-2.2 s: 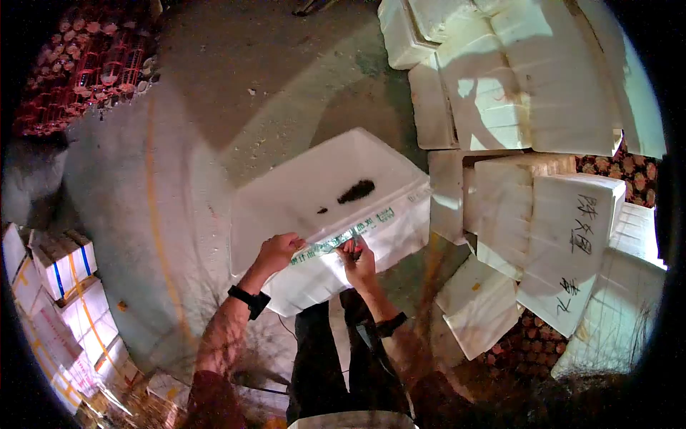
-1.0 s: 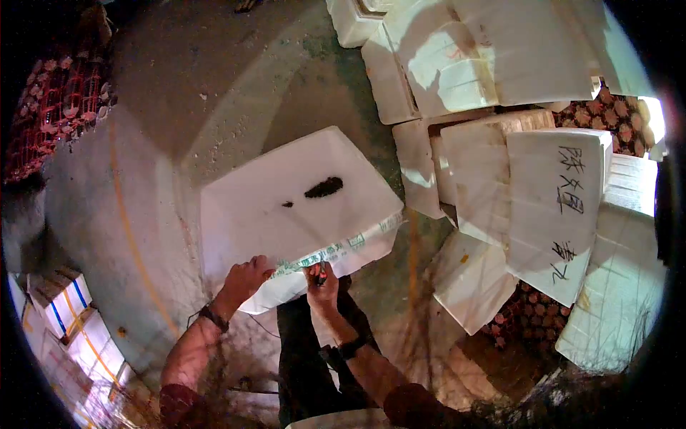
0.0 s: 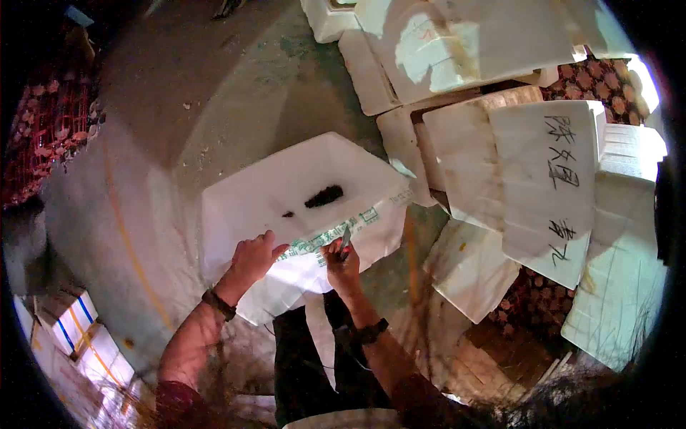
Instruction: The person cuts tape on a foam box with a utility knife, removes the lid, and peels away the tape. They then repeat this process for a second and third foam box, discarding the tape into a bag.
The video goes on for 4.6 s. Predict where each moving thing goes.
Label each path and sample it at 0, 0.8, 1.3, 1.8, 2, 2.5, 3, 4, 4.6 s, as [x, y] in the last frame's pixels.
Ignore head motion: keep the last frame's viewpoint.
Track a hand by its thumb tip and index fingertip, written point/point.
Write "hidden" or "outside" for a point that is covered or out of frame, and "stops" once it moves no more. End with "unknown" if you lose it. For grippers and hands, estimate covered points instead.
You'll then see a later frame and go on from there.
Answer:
white foam box: [303, 220] [293, 207] [233, 224] [112, 352] hidden hidden [219, 282] [175, 355] [177, 369]
red and black utility knife: [345, 246] [409, 317] [450, 354] outside outside outside hidden hidden hidden
clear tape with green print: [332, 234] [394, 279] [413, 303] outside outside outside hidden hidden hidden
left hand: [288, 248]/[269, 244] [239, 219]/[227, 224] [196, 265]/[194, 274] [74, 359]/[104, 340] unknown
right hand: [324, 247]/[332, 249] [407, 303]/[410, 301] [447, 351]/[457, 328] outside outside outside unknown

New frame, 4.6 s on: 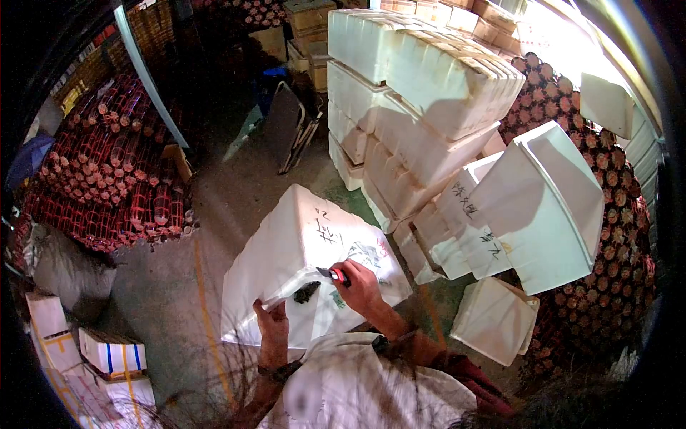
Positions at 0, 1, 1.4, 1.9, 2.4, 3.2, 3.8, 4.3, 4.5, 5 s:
white foam box: [305, 268] [298, 268] [310, 268] [316, 258] [351, 253] [275, 265] [287, 251] [292, 248] [298, 243] [318, 247]
red and black utility knife: [336, 276] [454, 242] [468, 250] [408, 269] [492, 251] [553, 287] [502, 285] [437, 278] [364, 281] [358, 276]
clear tape with green print: [361, 263] [405, 258] [416, 268] [363, 277] [444, 265] [507, 280] [534, 294] [405, 289] [350, 272] [352, 295]
left hand: [255, 300]/[265, 294] [224, 306]/[232, 303] [230, 301]/[238, 302] [315, 285]/[312, 283] [335, 263]/[335, 265] [225, 262]/[231, 260] [199, 288]/[206, 285] [226, 276]/[234, 272] [231, 275]/[239, 270] [248, 283]/[257, 291]
right hand: [334, 280]/[335, 269] [440, 241]/[440, 246] [445, 250]/[445, 249] [378, 264]/[381, 260] [477, 251]/[477, 253] [551, 276]/[552, 279] [574, 303]/[580, 304] [422, 276]/[425, 267] [359, 286]/[358, 264] [350, 275]/[353, 270]

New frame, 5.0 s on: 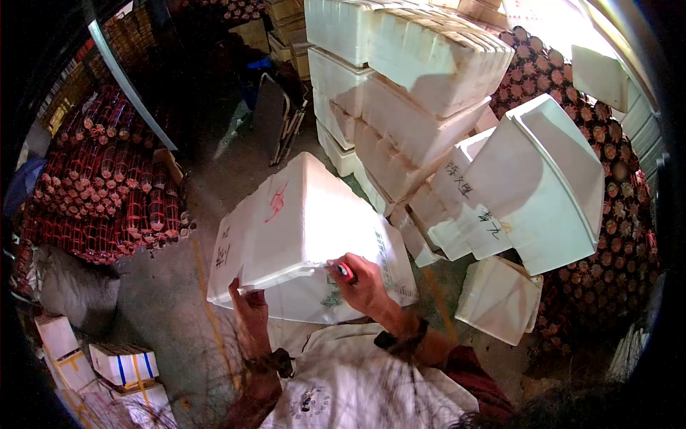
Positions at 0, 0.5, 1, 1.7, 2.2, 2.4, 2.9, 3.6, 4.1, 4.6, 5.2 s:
white foam box: [305, 241] [287, 238] [305, 257] [290, 258] [289, 246] [292, 249] [313, 240] [328, 223] [292, 234] [288, 248] [271, 247]
red and black utility knife: [343, 271] [469, 239] [505, 244] [365, 261] [355, 261] [359, 263] [352, 281] [401, 251] [514, 245] [523, 276] hidden
clear tape with green print: [339, 292] [418, 266] [431, 272] [355, 278] [357, 281] [361, 286] [361, 302] [382, 282] [473, 246] [487, 272] [539, 286]
left hand: [238, 284]/[248, 291] [213, 290]/[215, 283] [213, 282]/[223, 278] [210, 312]/[217, 308] [204, 301]/[213, 295] [212, 302]/[212, 297] [260, 296]/[273, 281] [320, 269]/[320, 266] [240, 268]/[249, 267] [207, 280]/[212, 284] [192, 290]/[198, 288]
right hand: [335, 271]/[337, 265] [450, 246]/[450, 246] [478, 248]/[478, 245] [360, 265]/[365, 263] [349, 266]/[351, 261] [352, 269]/[355, 268] [346, 291]/[352, 292] [395, 259]/[397, 259] [504, 248]/[502, 253] [518, 270]/[519, 270] [554, 298]/[557, 300]

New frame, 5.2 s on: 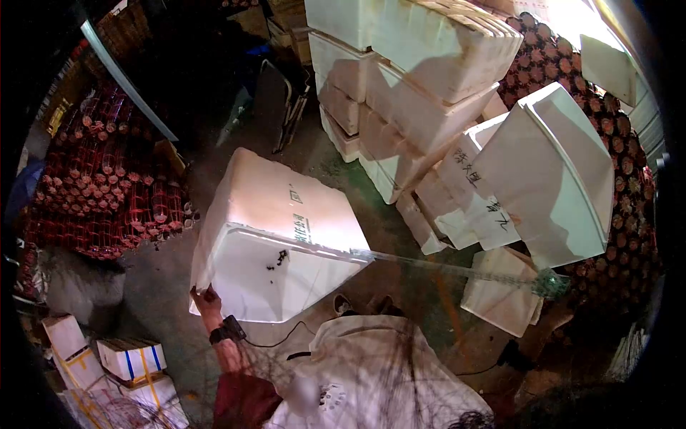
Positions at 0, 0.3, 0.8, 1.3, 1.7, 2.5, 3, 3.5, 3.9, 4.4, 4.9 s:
white foam box: [273, 238] [267, 245] [230, 243] [284, 238] [313, 233] [297, 235] [300, 230] [323, 233] [316, 224] [310, 228] [307, 234]
red and black utility knife: hidden hidden hidden [408, 253] [402, 245] [505, 231] [396, 245] [362, 242] [358, 235] [380, 219] [438, 223]
clear tape with green print: [547, 283] [570, 309] [532, 299] [396, 283] [384, 282] [452, 263] [390, 265] [383, 248] [382, 245] [377, 262] [406, 247]
left hand: [194, 285]/[200, 283] [189, 293]/[192, 286] [179, 295]/[185, 287] [203, 292]/[210, 288] [223, 288]/[231, 284] [207, 297]/[213, 293] [224, 293]/[215, 289] [225, 294]/[234, 287] [231, 295]/[225, 287] [228, 296]/[221, 289] [219, 297]/[221, 288]
right hand: [562, 297]/[564, 299] [565, 306]/[567, 308] [527, 288]/[528, 292] [402, 258]/[410, 255] [377, 249]/[384, 233] [489, 231]/[490, 231] [385, 246]/[389, 235] [366, 244]/[362, 229] [362, 238]/[357, 223] [372, 223]/[381, 225] [424, 222]/[427, 221]

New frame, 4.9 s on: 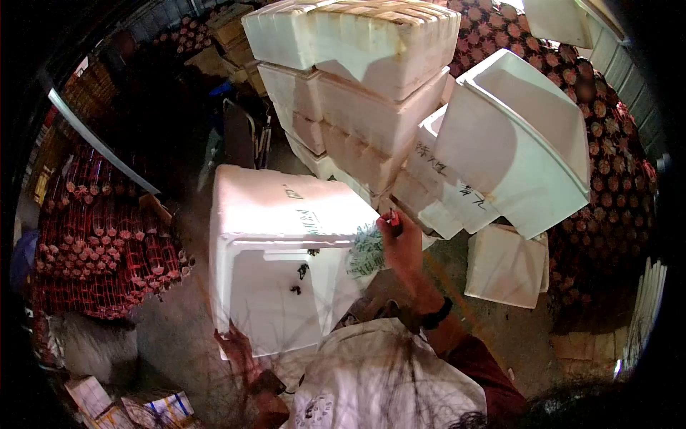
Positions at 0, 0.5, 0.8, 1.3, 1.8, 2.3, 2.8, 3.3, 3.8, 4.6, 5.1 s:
white foam box: [287, 257] [283, 252] [287, 257] [280, 251] [290, 250] [241, 271] [263, 266] [265, 257] [269, 256] [255, 260] [293, 275]
red and black utility knife: [393, 220] [340, 245] [338, 255] [344, 236] [405, 209] [463, 215] [414, 240] [354, 236] [365, 241] [461, 269] [463, 332]
clear tape with green print: [368, 250] [351, 281] [354, 283] [352, 278] [388, 250] [431, 248] [395, 251] [370, 239] [375, 260] [439, 287] [447, 345]
left hand: [218, 331]/[219, 322] [229, 329]/[214, 325] [228, 331]/[217, 326] [229, 329]/[212, 326] [215, 333]/[206, 327] [200, 347]/[203, 337] [204, 343]/[209, 328] [202, 333]/[209, 320] [201, 332]/[208, 318] [198, 331]/[202, 319] [231, 297]/[239, 293]
right hand: [378, 223]/[382, 221] [335, 252]/[336, 246] [335, 257]/[336, 250] [341, 247]/[345, 238] [396, 209]/[402, 202] [454, 217]/[455, 222] [406, 246]/[413, 239] [355, 245]/[356, 234] [363, 246]/[367, 241] [457, 268]/[457, 269] [460, 330]/[461, 331]

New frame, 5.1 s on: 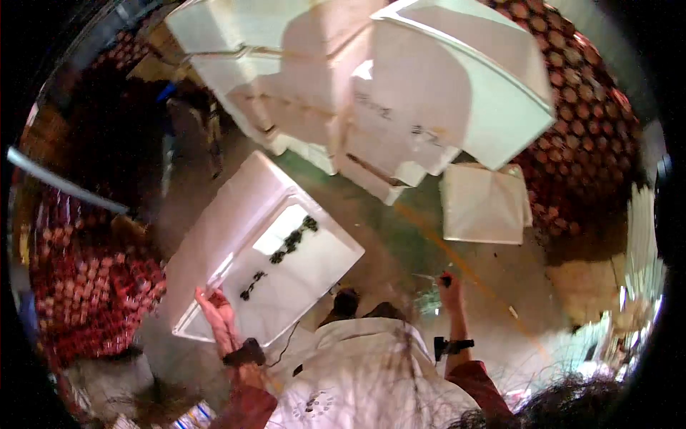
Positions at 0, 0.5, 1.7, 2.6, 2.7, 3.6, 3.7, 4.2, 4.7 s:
white foam box: [260, 255] [324, 277] [414, 290] [414, 290] [414, 290] hidden hidden hidden hidden
red and black utility knife: [443, 280] [474, 365] outside outside outside [561, 425] [564, 423] outside hidden
clear tape with green print: [429, 297] [456, 379] outside outside outside [560, 422] [565, 418] [563, 426] outside
left hand: [195, 290]/[202, 285] [294, 290]/[305, 286] [430, 332]/[428, 336] outside outside [564, 420]/[565, 419] [568, 416]/[567, 415] [567, 427]/[563, 428] outside
right hand: [440, 279]/[441, 280] [472, 365]/[472, 367] outside outside outside [564, 420]/[563, 420] [568, 418]/[567, 417] outside outside

